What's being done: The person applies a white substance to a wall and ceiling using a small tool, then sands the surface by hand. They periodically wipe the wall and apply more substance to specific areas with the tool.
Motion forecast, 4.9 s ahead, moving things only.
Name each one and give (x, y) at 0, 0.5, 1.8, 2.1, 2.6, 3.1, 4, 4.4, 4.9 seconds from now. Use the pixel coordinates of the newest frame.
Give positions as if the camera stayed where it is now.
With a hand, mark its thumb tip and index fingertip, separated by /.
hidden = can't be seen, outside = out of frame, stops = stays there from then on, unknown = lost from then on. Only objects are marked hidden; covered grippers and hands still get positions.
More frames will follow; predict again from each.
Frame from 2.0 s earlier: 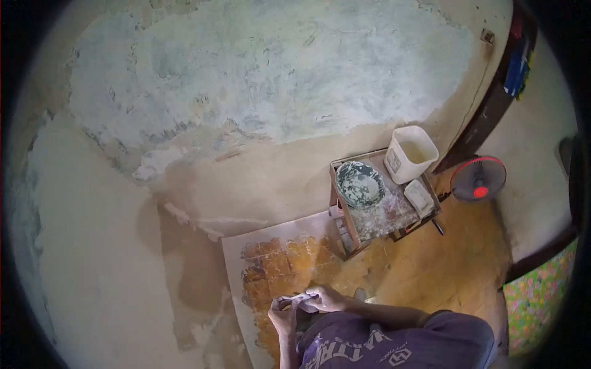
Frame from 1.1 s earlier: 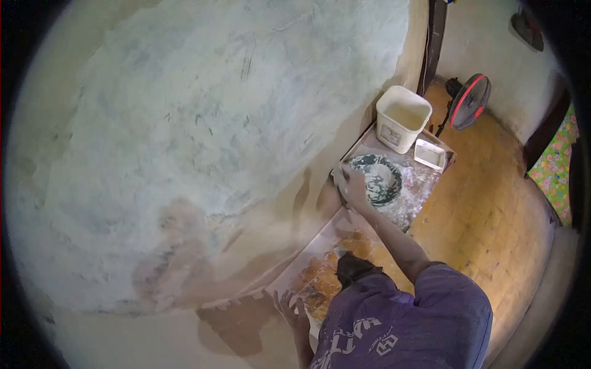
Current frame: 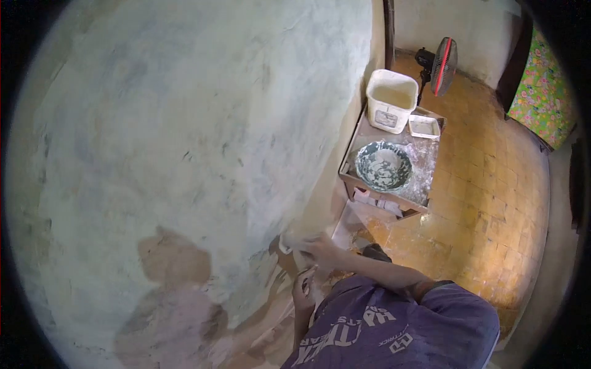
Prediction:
dusty folded sandpaper: (286, 244) (252, 283) (238, 224) (240, 250) (162, 136) (193, 10) (176, 45) (171, 46) (196, 216)
left hand: (311, 282)/(311, 273) (302, 296)/(302, 288) (295, 301)/(295, 294) (298, 297)/(297, 288) (301, 293)/(300, 286) (302, 291)/(300, 283) (303, 295)/(302, 288) (303, 296)/(300, 287) (305, 292)/(302, 284)
right hand: (305, 240)/(296, 232) (271, 278)/(255, 271) (250, 251)/(236, 238) (255, 251)/(237, 253) (192, 141)/(170, 126) (201, 38)/(200, 17) (181, 82)/(171, 65) (176, 84)/(180, 84) (222, 201)/(206, 209)

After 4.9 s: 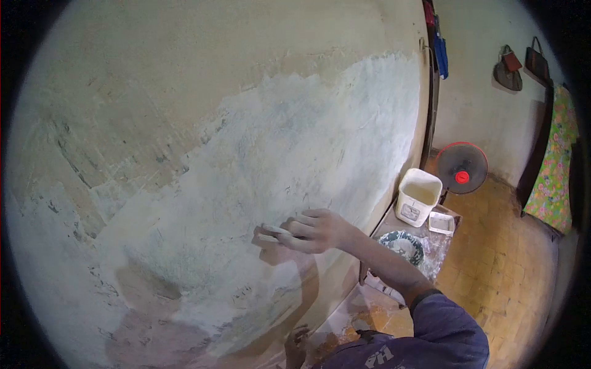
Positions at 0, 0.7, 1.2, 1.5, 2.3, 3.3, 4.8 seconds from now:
dusty folded sandpaper: (273, 231) (323, 314) (368, 337) (399, 351) (455, 269) (389, 114) (387, 137)
left hand: (306, 337)/(305, 331) (324, 326)/(316, 319) (356, 346)/(350, 344) (390, 356)/(382, 352) (454, 277)/(445, 274) (354, 178)/(341, 162) (350, 179)/(339, 164)
right hand: (295, 227)/(286, 227) (322, 314)/(317, 312) (370, 334)/(366, 331) (400, 348)/(394, 346) (461, 268)/(458, 264) (394, 126)/(393, 115) (392, 146)/(386, 139)

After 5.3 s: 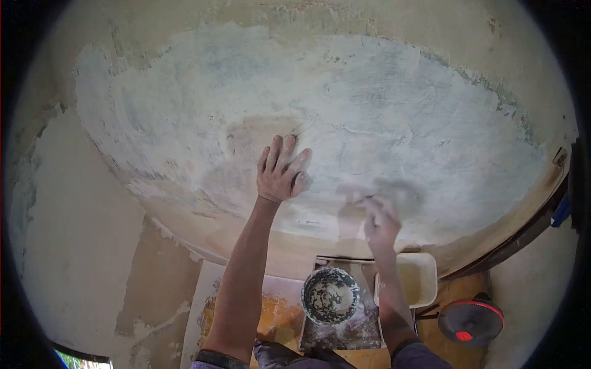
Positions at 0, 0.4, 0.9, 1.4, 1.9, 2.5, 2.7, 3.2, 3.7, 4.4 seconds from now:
dusty folded sandpaper: (366, 199) (344, 210) (345, 208) (349, 206) (357, 197) (338, 208) (331, 217) (317, 250) (292, 355) (260, 292)
left hand: (301, 171)/(306, 148) (303, 172)/(304, 148) (303, 172)/(304, 148) (301, 170)/(306, 148) (301, 171)/(307, 149) (301, 170)/(306, 148) (302, 170)/(307, 148) (302, 173)/(309, 151) (265, 279)/(271, 265) (195, 299)/(196, 295)
right hand: (370, 210)/(363, 198) (353, 217)/(345, 207) (354, 214)/(349, 207) (355, 212)/(350, 205) (361, 205)/(358, 200) (343, 217)/(337, 207) (338, 223)/(331, 214) (321, 251)/(321, 243) (293, 352)/(292, 355) (258, 294)/(261, 295)

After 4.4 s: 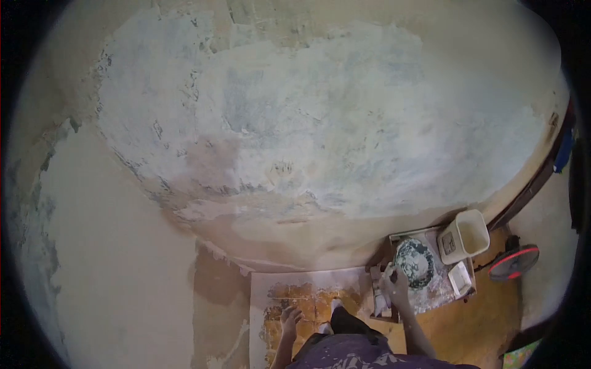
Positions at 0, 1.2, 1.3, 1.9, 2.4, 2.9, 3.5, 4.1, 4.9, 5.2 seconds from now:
dusty folded sandpaper: (388, 272) (313, 148) (298, 165) (334, 187) (341, 194) (382, 200) (420, 212) (422, 220) (398, 199) (315, 271)
left hand: (296, 312)/(293, 308) (248, 259)/(248, 249) (247, 259)/(247, 248) (246, 257)/(244, 241) (266, 263)/(265, 246) (283, 272)/(285, 262) (302, 285)/(304, 277) (292, 292)/(293, 282) (285, 315)/(283, 305) (304, 300)/(298, 289)
right hand: (386, 275)/(389, 275) (311, 162)/(312, 153) (299, 174)/(299, 165) (333, 187)/(334, 180) (345, 201)/(344, 194) (377, 207)/(379, 203) (416, 210)/(414, 210) (418, 216)/(419, 215) (396, 201)/(396, 200) (314, 271)/(310, 266)

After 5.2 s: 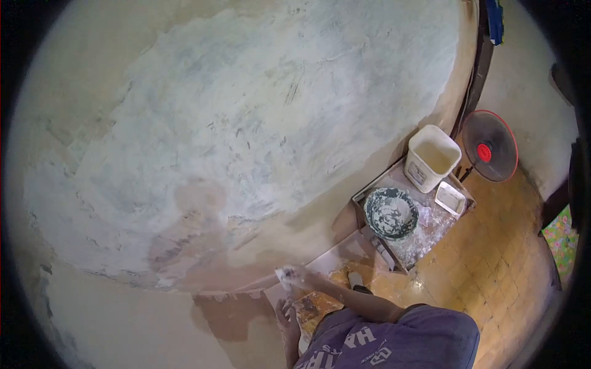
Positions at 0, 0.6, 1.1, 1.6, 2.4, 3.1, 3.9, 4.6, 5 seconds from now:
dusty folded sandpaper: (285, 279) (351, 323) (414, 320) (482, 280) (480, 215) (440, 42) (440, 87) (417, 59) (447, 33)
left hand: (292, 309)/(282, 301) (344, 329)/(347, 328) (411, 330)/(407, 328) (460, 298)/(456, 295) (446, 259)/(443, 257) (443, 239)/(434, 235) (442, 228)/(433, 225) (449, 226)/(442, 222) (447, 237)/(441, 233)
right hand: (284, 279)/(279, 276) (349, 320)/(348, 319) (413, 321)/(412, 319) (480, 279)/(479, 277) (481, 217)/(479, 219) (441, 55)/(439, 41) (443, 93)/(438, 84) (425, 60)/(417, 55) (443, 38)/(443, 32)

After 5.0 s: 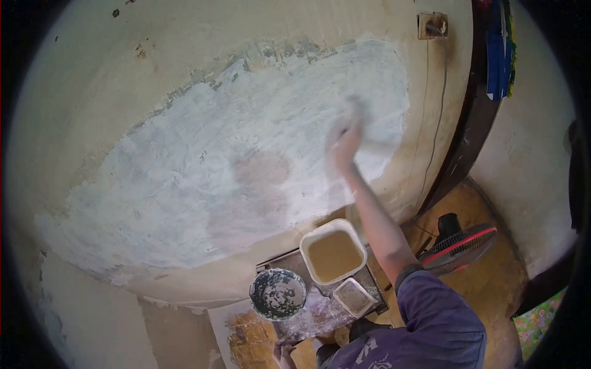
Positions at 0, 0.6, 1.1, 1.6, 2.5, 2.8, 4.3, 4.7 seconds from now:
dusty folded sandpaper: (353, 111) (336, 114) (364, 96) (383, 92) (332, 142) (388, 133) (322, 176) (370, 165)
left hand: (287, 344)/(285, 337) (268, 303)/(262, 293) (253, 144)/(245, 117) (256, 144)/(248, 119) (258, 145)/(247, 120) (257, 145)/(246, 121) (256, 148)/(250, 122) (257, 150)/(248, 123)
right hand: (340, 122)/(344, 111) (337, 128)/(339, 115) (359, 109)/(361, 98) (366, 100)/(373, 93) (335, 148)/(333, 141) (380, 135)/(381, 135) (334, 181)/(333, 172) (359, 171)/(361, 168)

